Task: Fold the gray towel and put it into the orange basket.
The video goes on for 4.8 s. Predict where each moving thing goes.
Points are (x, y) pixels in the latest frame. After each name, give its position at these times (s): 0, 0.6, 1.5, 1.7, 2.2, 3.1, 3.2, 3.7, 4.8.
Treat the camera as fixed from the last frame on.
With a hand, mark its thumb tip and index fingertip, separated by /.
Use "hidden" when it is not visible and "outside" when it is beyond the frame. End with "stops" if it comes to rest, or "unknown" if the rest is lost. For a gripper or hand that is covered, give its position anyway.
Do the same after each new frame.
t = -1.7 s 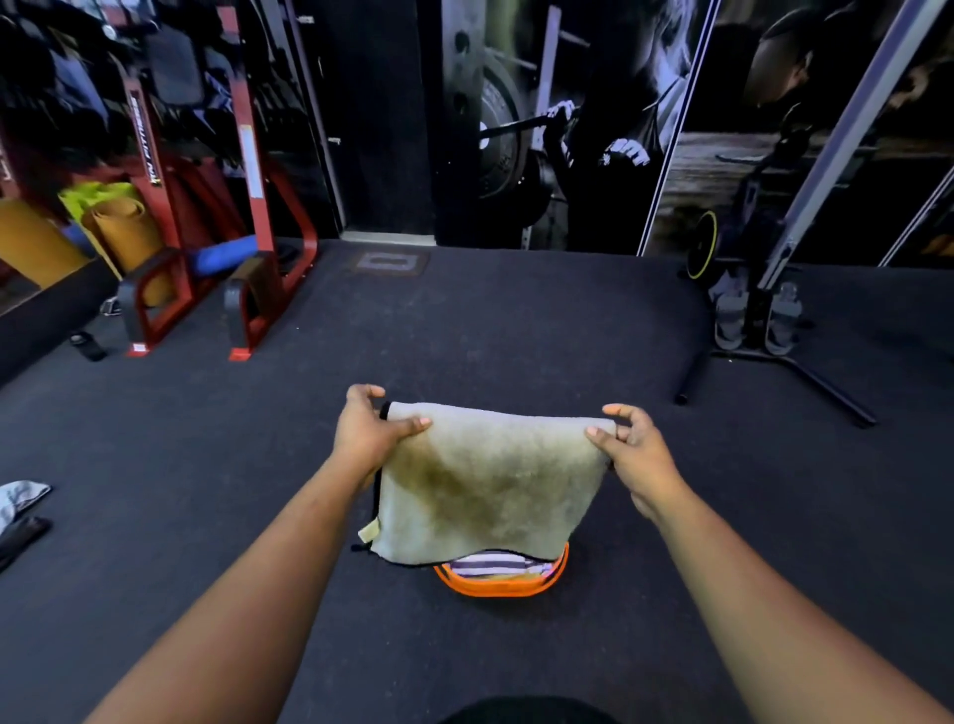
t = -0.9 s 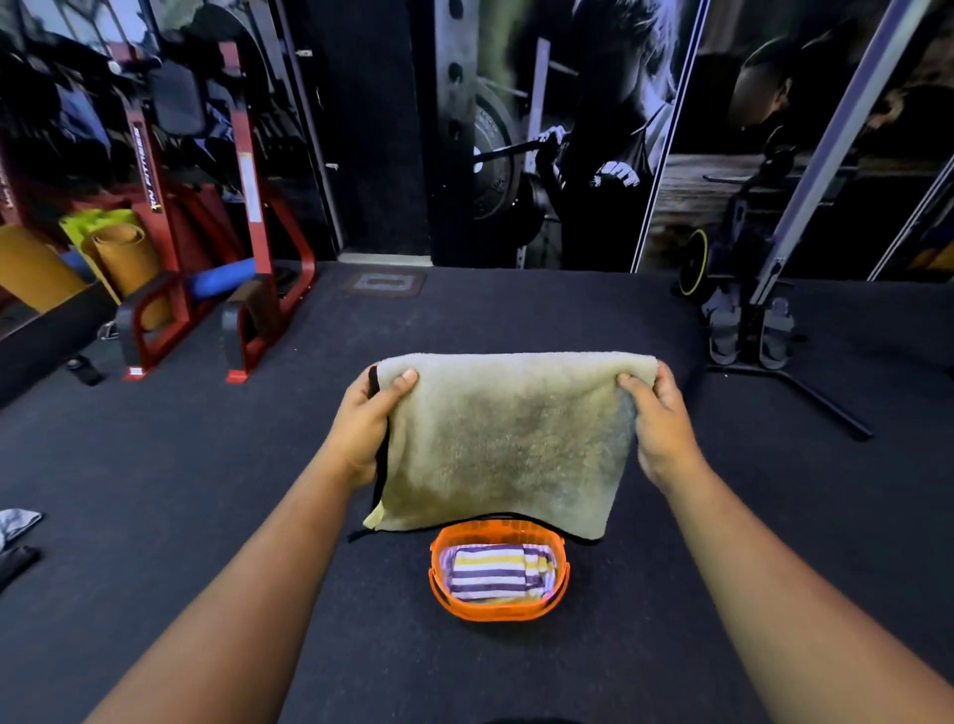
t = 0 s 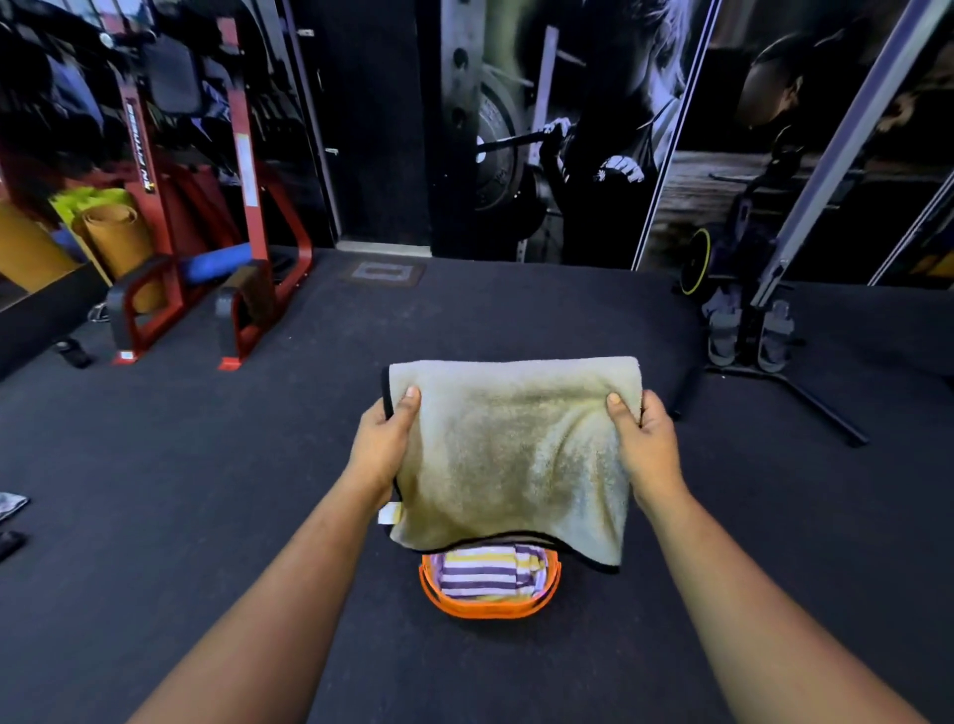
light gray towel with black trim: (514, 452) (510, 483) (497, 427) (529, 428) (535, 447) (497, 553) (492, 561) (491, 557) (488, 537)
left hand: (416, 389)/(428, 400) (419, 406)/(425, 423) (467, 400)/(451, 400) (489, 412)/(474, 411) (497, 436)/(510, 436) (465, 569)/(461, 569) (462, 579)/(457, 579) (489, 564)/(477, 541) (482, 546)/(464, 529)
right hand: (610, 395)/(609, 401) (581, 416)/(590, 426) (531, 510)/(517, 520) (596, 466)/(575, 500) (588, 463)/(552, 481) (524, 543)/(529, 542) (518, 549)/(527, 549) (493, 565)/(500, 541) (496, 542)/(505, 524)

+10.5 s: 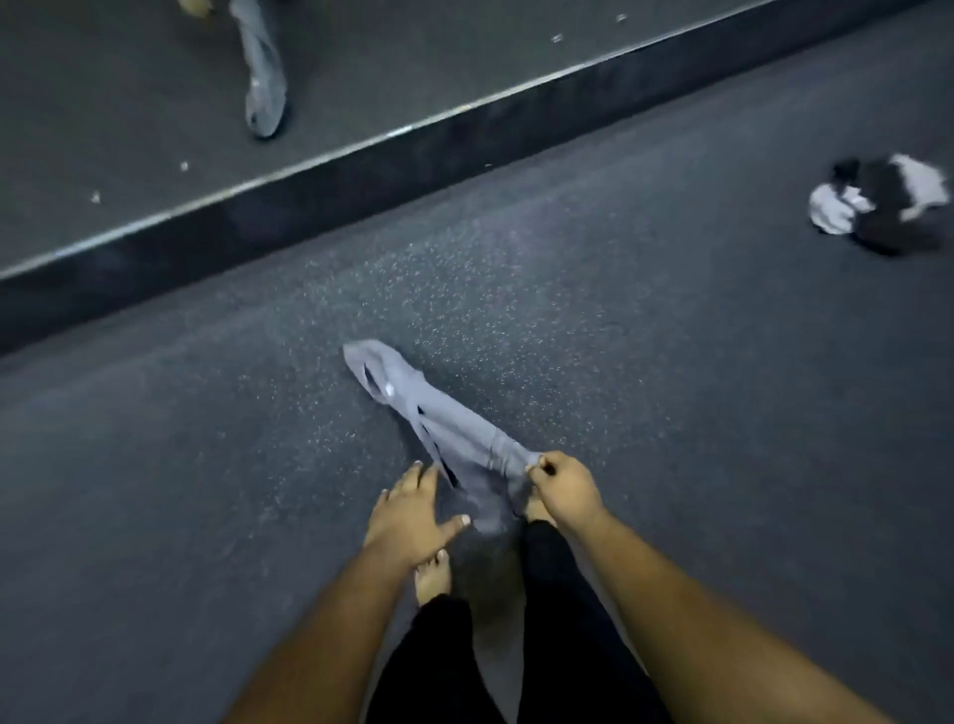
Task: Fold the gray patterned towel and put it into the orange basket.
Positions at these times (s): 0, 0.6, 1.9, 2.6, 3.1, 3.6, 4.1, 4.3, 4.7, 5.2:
gray towel with elephant patch: (444, 425) outside hidden hidden hidden hidden outside outside hidden hidden
left hand: (476, 520)/(439, 462) outside outside outside outside outside outside outside unknown
right hand: (541, 476)/(549, 489) outside outside unknown

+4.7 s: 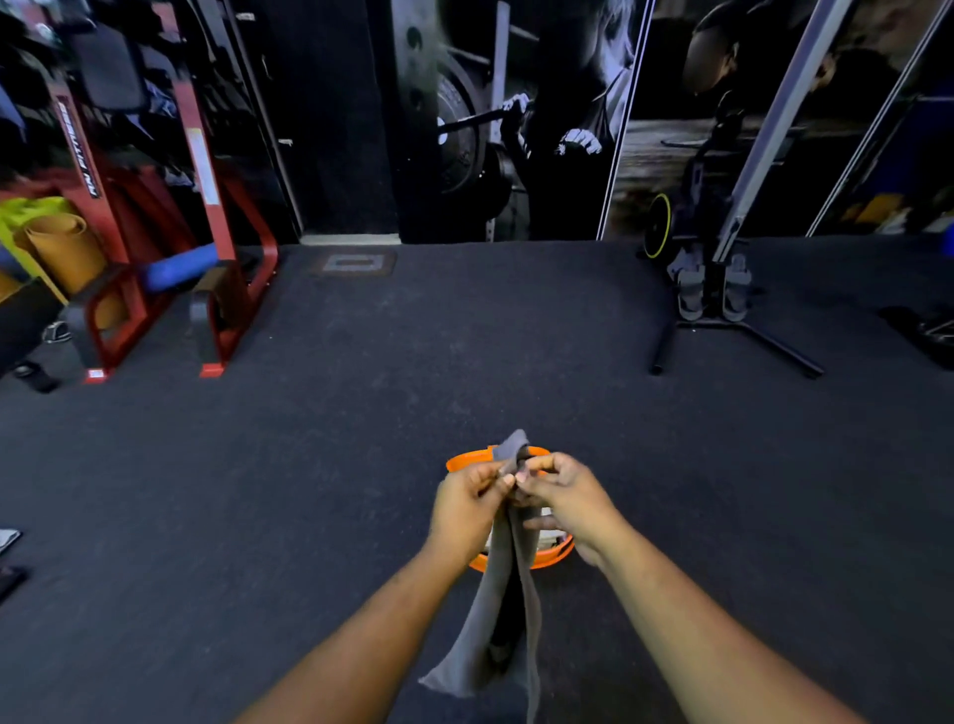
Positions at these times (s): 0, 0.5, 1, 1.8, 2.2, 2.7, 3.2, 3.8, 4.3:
gray towel with elephant patch: (499, 597) (513, 555) (498, 533) (506, 457) (530, 422) (534, 494) (521, 488) (542, 470) (527, 507)
left hand: (510, 478)/(525, 470) (514, 491)/(523, 448) (474, 406)/(475, 418) (434, 351)/(444, 361) (466, 295)/(492, 306) (513, 456)/(519, 448) (507, 441)/(511, 427) (477, 386)/(485, 385) (473, 397)/(483, 398)
right hand: (518, 477)/(523, 472) (523, 468)/(525, 456) (527, 500)/(548, 507) (586, 370)/(600, 364) (545, 449)/(544, 424) (575, 346)/(569, 345) (573, 429)/(562, 415) (597, 385)/(585, 378) (587, 429)/(585, 409)

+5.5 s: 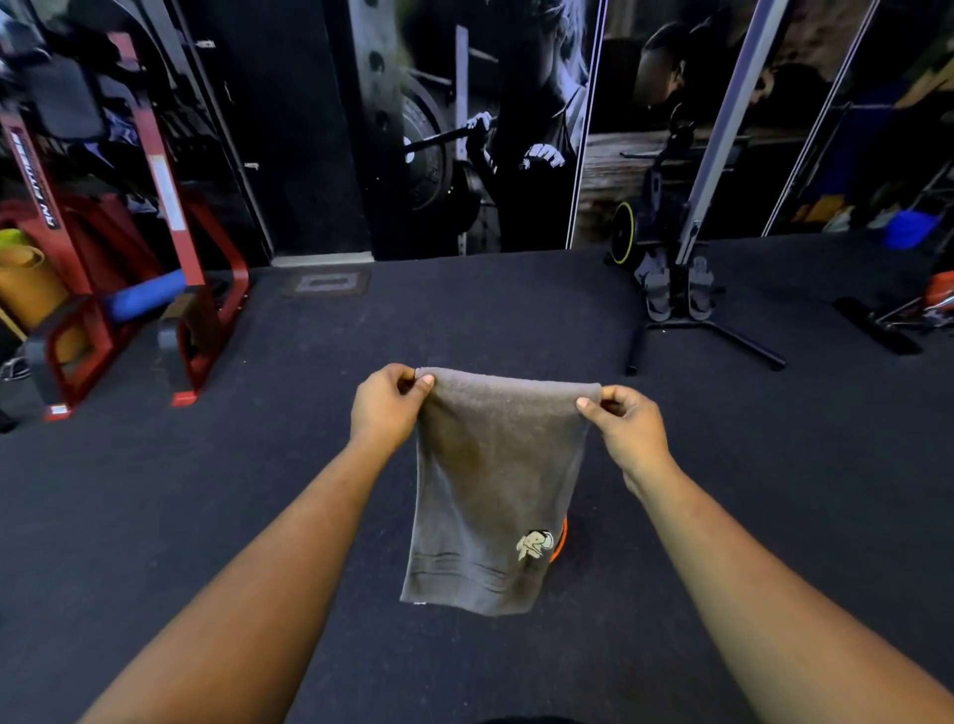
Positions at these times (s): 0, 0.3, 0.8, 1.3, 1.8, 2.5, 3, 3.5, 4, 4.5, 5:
gray towel with elephant patch: (492, 485) (501, 444) (522, 433) (450, 453) (494, 492) (505, 496) (501, 450) (512, 434) (537, 427) (530, 457) (511, 501)
left hand: (427, 375)/(417, 382) (426, 365)/(424, 372) (461, 373)/(465, 376) (447, 378)/(458, 382) (418, 372)/(436, 375) (452, 407)/(416, 389) (440, 422)/(439, 396) (445, 350)/(452, 350) (471, 377)/(487, 393) (481, 438)/(474, 436) (478, 503)/(471, 500)
right hand: (580, 400)/(586, 403) (588, 373)/(607, 385) (607, 332)/(593, 348) (551, 454)/(540, 458) (551, 375)/(545, 374) (556, 397)/(584, 402) (581, 436)/(565, 413) (601, 374)/(594, 368) (592, 376)/(584, 374) (567, 435)/(566, 419) (535, 484)/(537, 464)

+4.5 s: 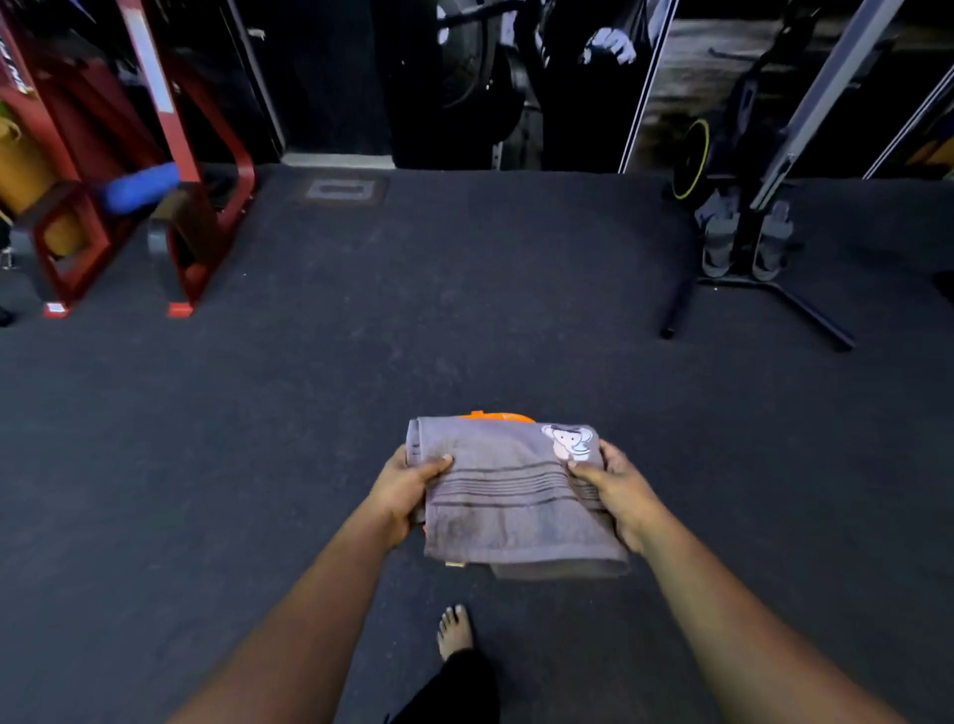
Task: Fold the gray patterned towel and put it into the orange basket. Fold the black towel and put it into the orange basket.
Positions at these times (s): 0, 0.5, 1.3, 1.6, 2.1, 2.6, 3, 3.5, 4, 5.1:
gray towel with elephant patch: (514, 493) (498, 497) (488, 494) (490, 505) (489, 505) (488, 505) (483, 490) (483, 490) (483, 490) hidden
left hand: (452, 464)/(445, 454) (460, 493)/(454, 487) (481, 507)/(465, 478) (490, 528)/(474, 492) (488, 530)/(474, 491) (489, 529)/(474, 490) (487, 516)/(466, 486) (456, 525)/(411, 512) (203, 656)/(142, 656) outside
right hand: (567, 472)/(571, 446) (529, 481)/(535, 456) (495, 505)/(500, 475) (496, 533)/(495, 490) (494, 532)/(494, 490) (494, 531)/(494, 490) (499, 513)/(504, 482) (468, 500)/(480, 465) (216, 618)/(237, 550) outside

